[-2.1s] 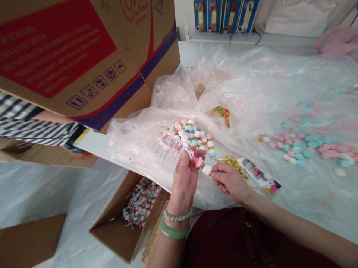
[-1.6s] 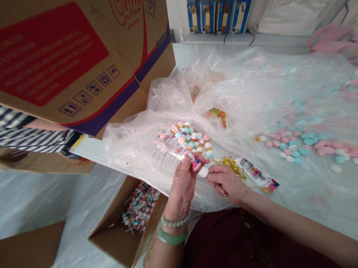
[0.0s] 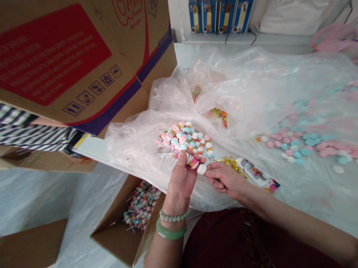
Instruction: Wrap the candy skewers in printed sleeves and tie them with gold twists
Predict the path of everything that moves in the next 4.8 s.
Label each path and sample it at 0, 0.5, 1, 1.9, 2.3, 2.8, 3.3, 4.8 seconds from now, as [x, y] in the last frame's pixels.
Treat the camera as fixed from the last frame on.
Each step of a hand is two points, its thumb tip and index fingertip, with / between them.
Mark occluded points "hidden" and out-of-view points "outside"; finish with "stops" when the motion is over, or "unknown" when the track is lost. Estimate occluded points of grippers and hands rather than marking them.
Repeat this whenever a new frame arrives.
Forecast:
pastel candy skewer with white end: [193, 162] [197, 162] [200, 162] [199, 162] [193, 162] [187, 162] [185, 164] [171, 173]
clear printed sleeve: [183, 157] [190, 160] [194, 160] [195, 160] [187, 159] [180, 159] [178, 160] [162, 170]
left hand: [183, 149]/[192, 154] [189, 153]/[200, 152] [197, 156]/[201, 150] [196, 153]/[203, 156] [188, 150]/[194, 154] [178, 151]/[189, 151] [176, 154]/[189, 152] [165, 155]/[167, 160]
right hand: [205, 174]/[210, 176] [206, 168]/[205, 168] [211, 166]/[209, 167] [209, 171]/[206, 163] [217, 180]/[220, 186] [214, 179]/[216, 188] [213, 185]/[216, 191] [198, 187]/[202, 189]

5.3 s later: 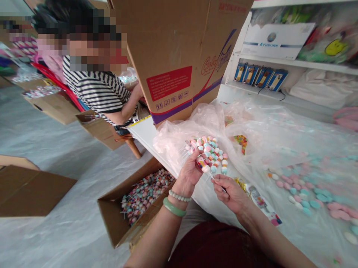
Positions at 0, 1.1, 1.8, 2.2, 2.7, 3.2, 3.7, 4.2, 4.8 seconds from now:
pastel candy skewer with white end: [200, 162] [204, 162] [203, 164] [206, 163] [204, 162] [210, 159] [205, 165] [208, 163] [205, 164]
clear printed sleeve: [196, 159] [198, 156] [199, 161] [203, 160] [201, 161] [207, 157] [202, 163] [206, 162] [203, 162]
left hand: [200, 149]/[202, 153] [208, 152]/[208, 155] [199, 151]/[203, 153] [201, 152]/[209, 155] [197, 148]/[201, 149] [204, 152]/[213, 155] [202, 153]/[202, 153] [209, 154]/[212, 158] [203, 153]/[207, 156]
right hand: [214, 182]/[214, 184] [216, 181]/[219, 189] [219, 182]/[221, 190] [218, 179]/[219, 187] [219, 182]/[220, 186] [221, 178]/[224, 183] [222, 184]/[221, 185] [221, 182]/[221, 185] [218, 182]/[218, 189]

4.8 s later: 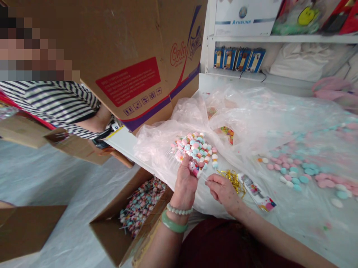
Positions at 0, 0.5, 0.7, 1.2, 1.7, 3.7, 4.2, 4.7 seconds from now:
pastel candy skewer with white end: [191, 165] [190, 163] [191, 163] [200, 156] [205, 160] hidden hidden [202, 173]
clear printed sleeve: [189, 164] [188, 161] [189, 161] [200, 156] [205, 160] hidden hidden [202, 173]
left hand: [187, 154]/[192, 157] [183, 151]/[186, 150] [185, 149]/[189, 149] [210, 159]/[207, 157] [215, 171]/[209, 164] unknown
right hand: [207, 182]/[209, 189] [208, 183]/[210, 190] [208, 183]/[210, 188] [214, 176]/[214, 181] [218, 182]/[219, 188] unknown

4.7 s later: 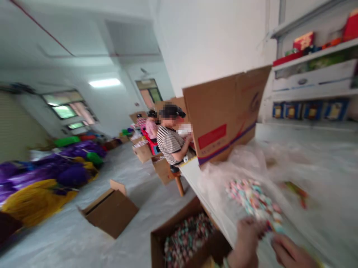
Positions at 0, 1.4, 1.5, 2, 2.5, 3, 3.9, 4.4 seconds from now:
pastel candy skewer with white end: [262, 216] [260, 202] [262, 202] [256, 203] [265, 206] [292, 223] [273, 209] [274, 211]
clear printed sleeve: [262, 216] [260, 202] [262, 202] [256, 203] [264, 204] [292, 221] [274, 208] [275, 209]
left hand: [261, 212]/[262, 216] [271, 214]/[276, 219] [273, 215]/[278, 218] [268, 209]/[274, 213] [282, 221]/[287, 219] [297, 247]/[299, 263] [271, 222]/[266, 226] [272, 224]/[269, 230]

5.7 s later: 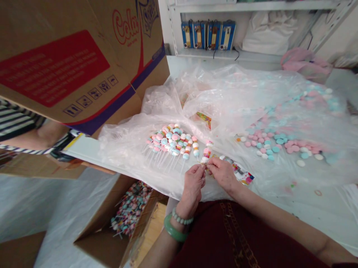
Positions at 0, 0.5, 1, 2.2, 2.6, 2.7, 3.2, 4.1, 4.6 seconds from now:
pastel candy skewer with white end: [206, 154] [207, 156] [223, 213] [153, 219] hidden hidden hidden hidden hidden
clear printed sleeve: [207, 153] [207, 155] [225, 216] [154, 218] hidden hidden hidden hidden hidden
single gold twist tie: [204, 165] [204, 168] [203, 196] [160, 216] hidden hidden hidden hidden hidden
stack of printed sleeves: [238, 171] [238, 171] [238, 171] [238, 171] [231, 165] [231, 163] [234, 171] [239, 167] [248, 167]
left hand: [206, 164]/[204, 172] [206, 165]/[203, 174] [207, 196]/[202, 199] unknown
right hand: [209, 166]/[208, 171] [205, 168]/[207, 167] [210, 201]/[212, 205] [183, 206]/[189, 210] [236, 164]/[234, 165] [240, 169]/[239, 164] [239, 166]/[239, 170] [248, 166]/[248, 169] [253, 166]/[253, 168]

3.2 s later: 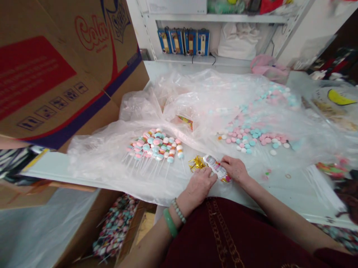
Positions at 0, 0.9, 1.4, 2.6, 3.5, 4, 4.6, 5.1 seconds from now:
stack of printed sleeves: [216, 168] [221, 163] [230, 161] [224, 167] [214, 171] stops
clear printed sleeve: hidden hidden [217, 166] hidden [163, 181] [166, 179] [156, 171] [143, 171]
pastel candy skewer with blue end: [180, 149] [180, 149] [180, 149] [180, 149] [180, 149] [180, 149] [180, 150] [187, 150]
left hand: [214, 181]/[215, 179] [209, 173]/[207, 176] [219, 175]/[216, 178] [202, 170]/[202, 164] [167, 177]/[168, 180] [165, 167]/[165, 172] [155, 170]/[156, 170] [143, 170]/[143, 170]
right hand: [222, 163]/[222, 167] [229, 162]/[229, 165] [233, 161]/[234, 164] [228, 166]/[230, 168] [191, 160]/[187, 162] [183, 173]/[182, 173] [180, 162]/[183, 164] [196, 161]/[198, 166]

